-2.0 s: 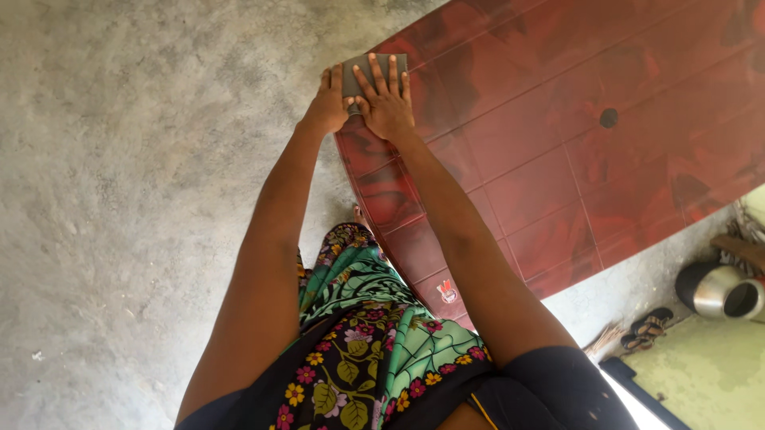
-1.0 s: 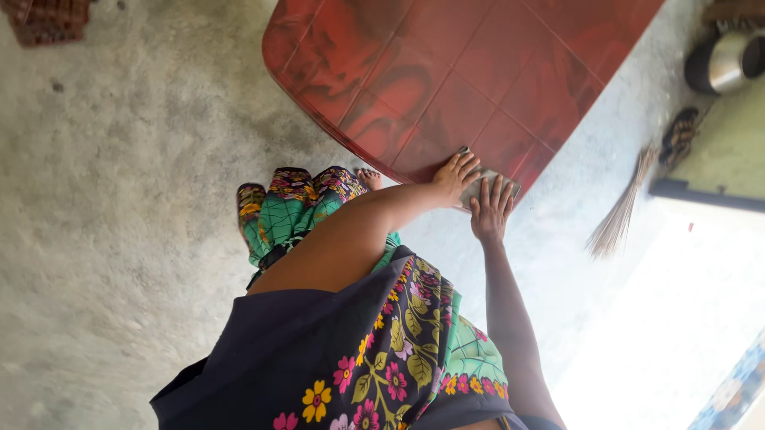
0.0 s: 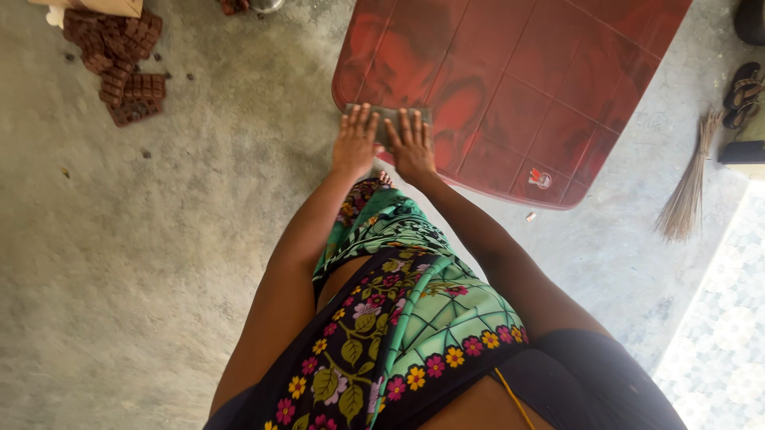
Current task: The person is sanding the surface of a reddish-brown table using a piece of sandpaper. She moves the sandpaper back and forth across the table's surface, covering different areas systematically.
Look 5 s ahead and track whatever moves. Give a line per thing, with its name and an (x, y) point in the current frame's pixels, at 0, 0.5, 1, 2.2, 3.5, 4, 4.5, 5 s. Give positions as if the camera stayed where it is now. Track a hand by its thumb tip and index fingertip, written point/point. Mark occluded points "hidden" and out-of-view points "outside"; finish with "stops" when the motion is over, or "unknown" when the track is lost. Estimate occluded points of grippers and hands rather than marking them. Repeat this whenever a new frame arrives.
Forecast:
gray sandpaper sheet: (386, 127) (363, 48) (432, 15) (541, 143) outside outside outside outside
left hand: (383, 147)/(374, 111) (350, 64)/(337, 37) (427, 37)/outside (526, 154)/(540, 136) outside outside outside outside
right hand: (391, 147)/(389, 118) (352, 66)/(346, 40) (431, 33)/(439, 6) (528, 151)/(549, 141) outside outside outside outside

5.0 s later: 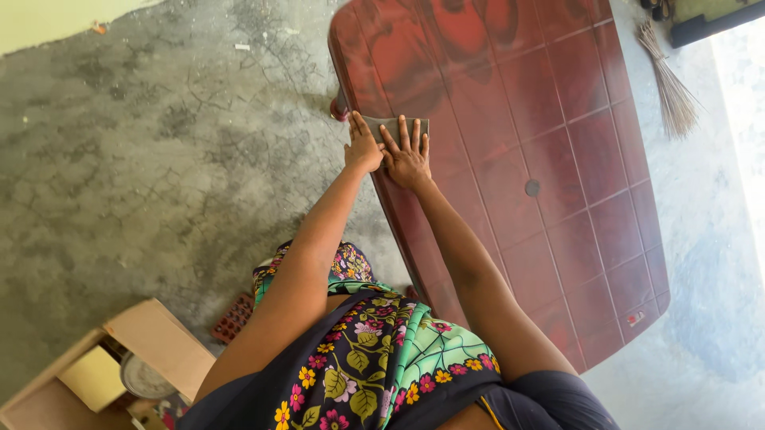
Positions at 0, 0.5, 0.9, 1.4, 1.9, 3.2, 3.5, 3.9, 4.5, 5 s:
gray sandpaper sheet: (392, 135) (369, 61) outside outside outside (403, 65) (465, 47) (532, 28) (538, 33) (448, 65)
left hand: (384, 147)/(353, 112) (360, 75)/(330, 36) (361, 12)/outside outside (471, 0)/outside (381, 64)/(408, 60) (445, 46)/(469, 40) (511, 34)/(536, 20) (515, 40)/(543, 25) (417, 72)/(455, 62)
right hand: (381, 151)/(382, 127) (356, 73)/(359, 48) outside outside outside (393, 63)/(417, 64) (457, 46)/(480, 46) (528, 26)/(548, 22) (532, 31)/(552, 26) (435, 65)/(460, 63)

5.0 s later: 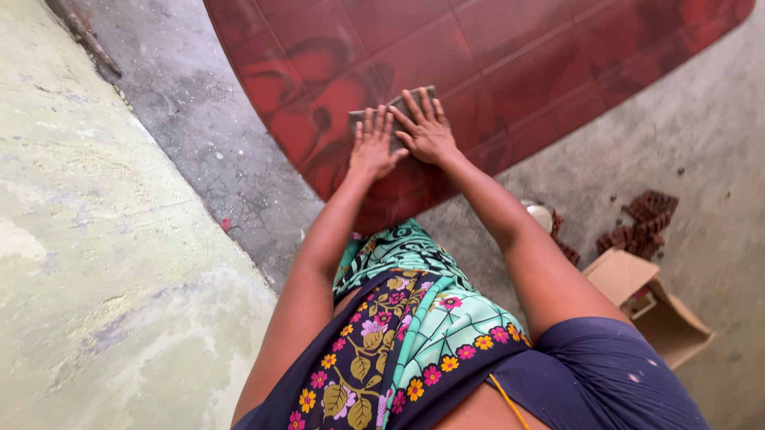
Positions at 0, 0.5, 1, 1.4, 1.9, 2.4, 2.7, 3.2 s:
gray sandpaper sheet: (394, 119) (382, 205) (316, 150) (258, 62) outside outside (268, 10) outside
left hand: (406, 152)/(388, 111) (379, 235)/(377, 201) (316, 179)/(310, 147) (259, 104)/(250, 65) (215, 4)/outside outside (242, 38)/(275, 14) outside
right hand: (398, 134)/(391, 107) (379, 215)/(381, 190) (313, 165)/(308, 135) (248, 77)/(240, 44) outside outside (253, 12)/outside outside

